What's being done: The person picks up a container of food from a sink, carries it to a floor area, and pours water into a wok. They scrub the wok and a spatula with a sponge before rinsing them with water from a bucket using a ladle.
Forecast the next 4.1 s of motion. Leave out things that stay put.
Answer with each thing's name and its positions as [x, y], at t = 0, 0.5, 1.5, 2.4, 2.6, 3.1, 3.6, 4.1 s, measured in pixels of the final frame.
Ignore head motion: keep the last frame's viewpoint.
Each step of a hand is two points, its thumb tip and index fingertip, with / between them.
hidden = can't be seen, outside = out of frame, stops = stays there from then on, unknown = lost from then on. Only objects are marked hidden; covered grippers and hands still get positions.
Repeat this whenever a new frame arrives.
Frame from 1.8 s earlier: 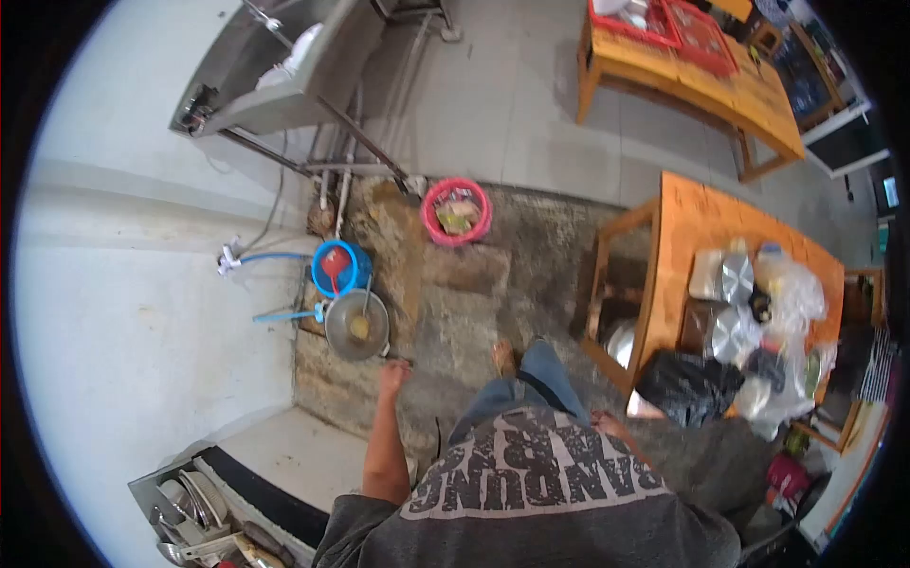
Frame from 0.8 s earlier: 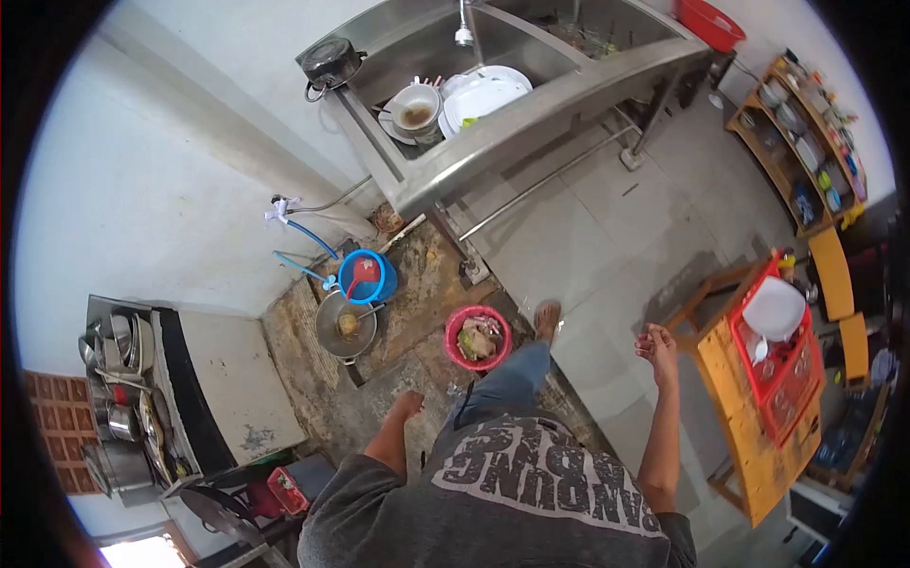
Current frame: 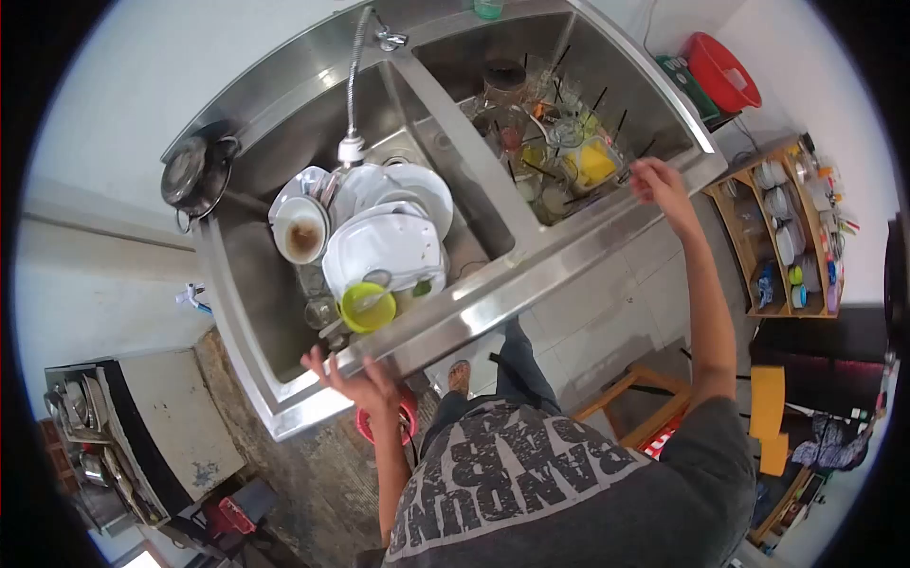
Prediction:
clear plastic container of yellow sponges: [589, 163] [589, 169] [592, 178] [602, 167] [603, 167] [602, 166] [595, 121] [512, 183]
left hand: [361, 356]/[329, 352] [361, 329]/[313, 339] [359, 336]/[320, 343] [356, 338]/[320, 346] [357, 338]/[320, 343] [356, 337]/[319, 346] [355, 336]/[319, 344] [452, 260]/[450, 267]
right hand: [640, 165]/[632, 171] [606, 159]/[613, 172] [605, 184]/[603, 185] [621, 169]/[618, 173] [622, 170]/[619, 174] [620, 164]/[620, 168] [622, 112]/[614, 113] [543, 155]/[532, 161]

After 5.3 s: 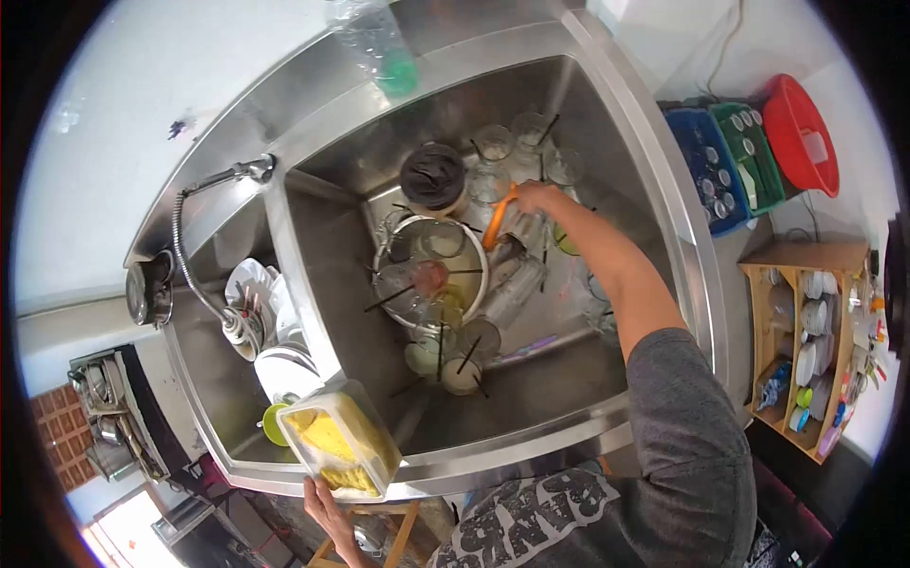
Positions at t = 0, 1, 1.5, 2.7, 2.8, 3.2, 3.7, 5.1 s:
clear plastic container of yellow sponges: [340, 443] [341, 445] [342, 446] [341, 446] [339, 445] [339, 440] [329, 448] [328, 458]
left hand: [316, 481]/[321, 479] [312, 480]/[318, 485] [314, 478]/[322, 484] [316, 477]/[325, 482] [317, 477]/[325, 479] [330, 483]/[333, 467] [336, 486]/[336, 470] [325, 490]/[327, 493]
right hand: [524, 207]/[528, 205] [545, 204]/[549, 202] [557, 224]/[561, 220] [508, 306]/[505, 302] [503, 300]/[499, 295] [474, 316]/[472, 313] [373, 477]/[393, 453] [352, 439]/[371, 421]

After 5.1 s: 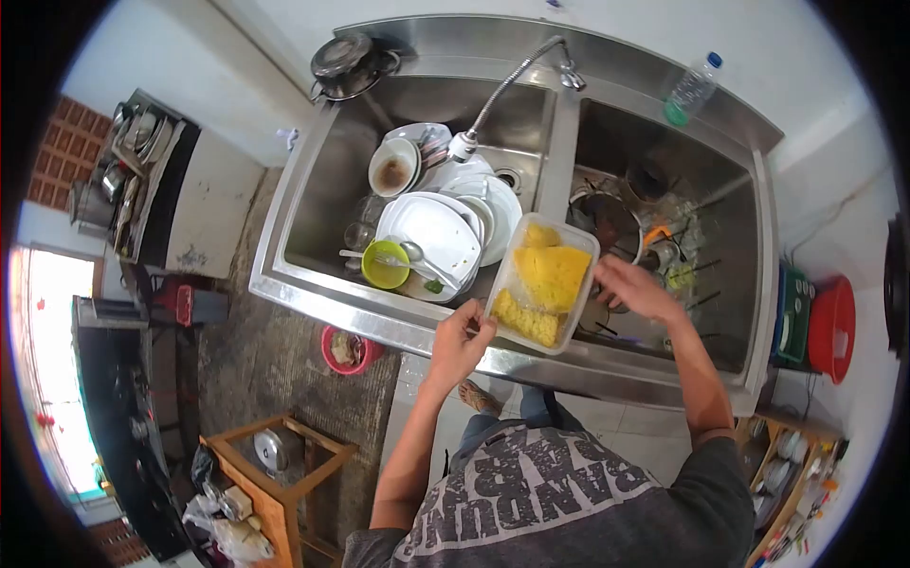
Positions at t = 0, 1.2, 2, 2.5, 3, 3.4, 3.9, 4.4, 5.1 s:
clear plastic container of yellow sponges: [542, 283] [528, 283] [520, 285] [521, 287] [530, 285] stops
plastic dish soap bottle with blue cap: [692, 89] [662, 157] [537, 286] [534, 309] [589, 307] [690, 224] [691, 87] stops
right hand: [596, 272]/[595, 276] [689, 187]/[685, 144] [616, 290]/[569, 253] [617, 317]/[574, 282] [641, 339]/[638, 289] [680, 258]/[697, 222] [679, 93]/[704, 93] [689, 110]/[706, 115] [572, 300]/[568, 292]

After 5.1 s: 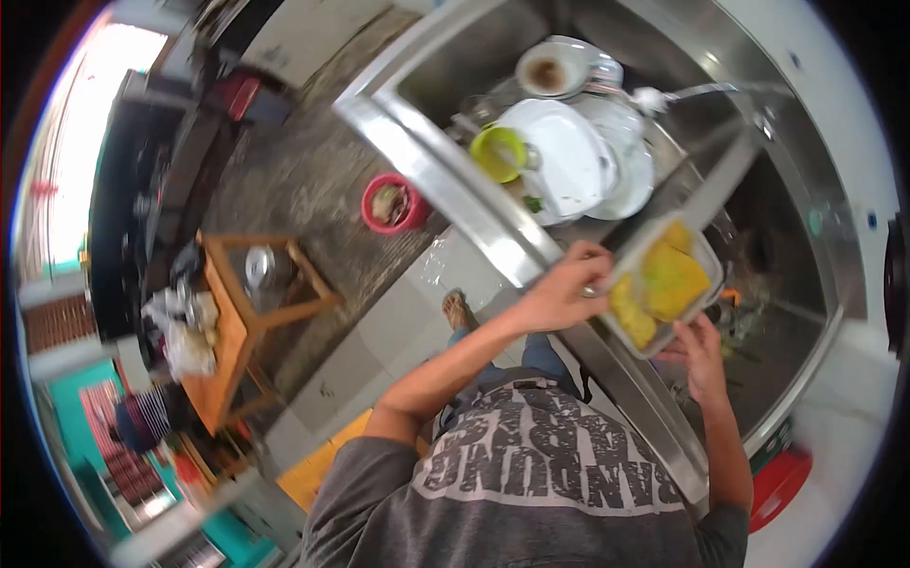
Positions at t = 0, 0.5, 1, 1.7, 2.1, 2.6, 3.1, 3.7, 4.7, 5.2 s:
clear plastic container of yellow sponges: [658, 285] [536, 275] [308, 204] [271, 153] [280, 130] [344, 119] [420, 144] [391, 175] [382, 182] [382, 182]
left hand: [601, 303]/[605, 277] [375, 287]/[384, 268] [253, 282]/[252, 281] [240, 229]/[241, 232] [228, 199]/[230, 198] [256, 134]/[257, 131] [341, 90]/[345, 88] [374, 86]/[379, 82] [339, 68]/[341, 65] [355, 61]/[357, 60]
right hand: [678, 319]/[673, 307] [536, 325]/[542, 305] [296, 224]/[303, 220] [258, 165]/[262, 163] [264, 140]/[269, 139] [329, 124]/[335, 124] [409, 147]/[413, 148] [381, 178]/[385, 178] [379, 180]/[389, 170] [380, 177]/[392, 178]

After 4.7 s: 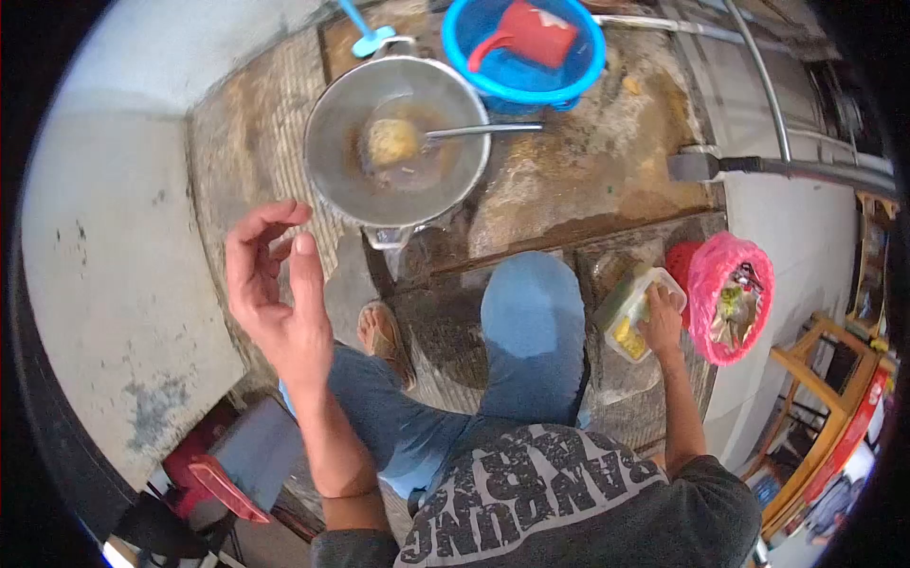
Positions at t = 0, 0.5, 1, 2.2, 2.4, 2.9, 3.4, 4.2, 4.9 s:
metal spatula: [441, 133] [441, 133] [441, 133] [441, 133] [441, 133] [441, 133] [440, 127] [435, 198] [448, 217]
left hand: [309, 228]/[301, 209] [305, 161]/[303, 154] [371, 156]/[372, 147] [396, 187]/[393, 178] [361, 165]/[355, 159] [453, 132]/[462, 136] [442, 119]/[457, 122] [436, 193]/[443, 196] [447, 204]/[459, 206]
right hand: [646, 321]/[650, 290] [638, 315]/[659, 293] [643, 311]/[655, 308] [642, 310]/[664, 301] [651, 317]/[660, 314] [646, 297]/[653, 299] [644, 302]/[653, 291] [647, 298]/[656, 288] [673, 301]/[678, 291]

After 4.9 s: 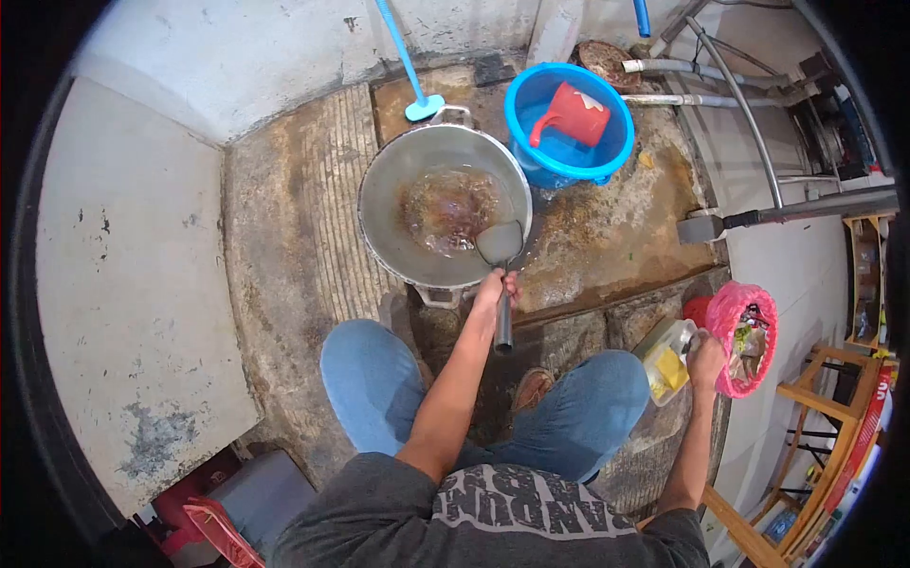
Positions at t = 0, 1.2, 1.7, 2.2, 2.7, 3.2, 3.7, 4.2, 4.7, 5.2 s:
metal spatula: [502, 280] [529, 308] [524, 298] [537, 313] [531, 304] [537, 303] [539, 289] [520, 263] [543, 269] [551, 281]
small yellow sponge with steel scourer: [691, 345] [552, 241] [538, 249] [569, 232] [545, 250] [573, 218] [586, 218] [626, 210] [570, 238] [575, 214]
left hand: [501, 268]/[512, 270] [537, 309]/[542, 290] [530, 303]/[535, 288] [542, 320]/[545, 305] [535, 311]/[539, 288] [542, 316]/[541, 290] [540, 304]/[543, 289] [531, 269]/[531, 251] [544, 281]/[543, 265] [554, 290]/[545, 273]
right hand: [697, 342]/[700, 333] [547, 245]/[553, 238] [533, 268]/[533, 242] [562, 234]/[576, 212] [549, 256]/[546, 232] [569, 207]/[574, 204] [581, 207]/[592, 207] [618, 188]/[607, 189] [557, 232]/[562, 224] [561, 210]/[565, 208]

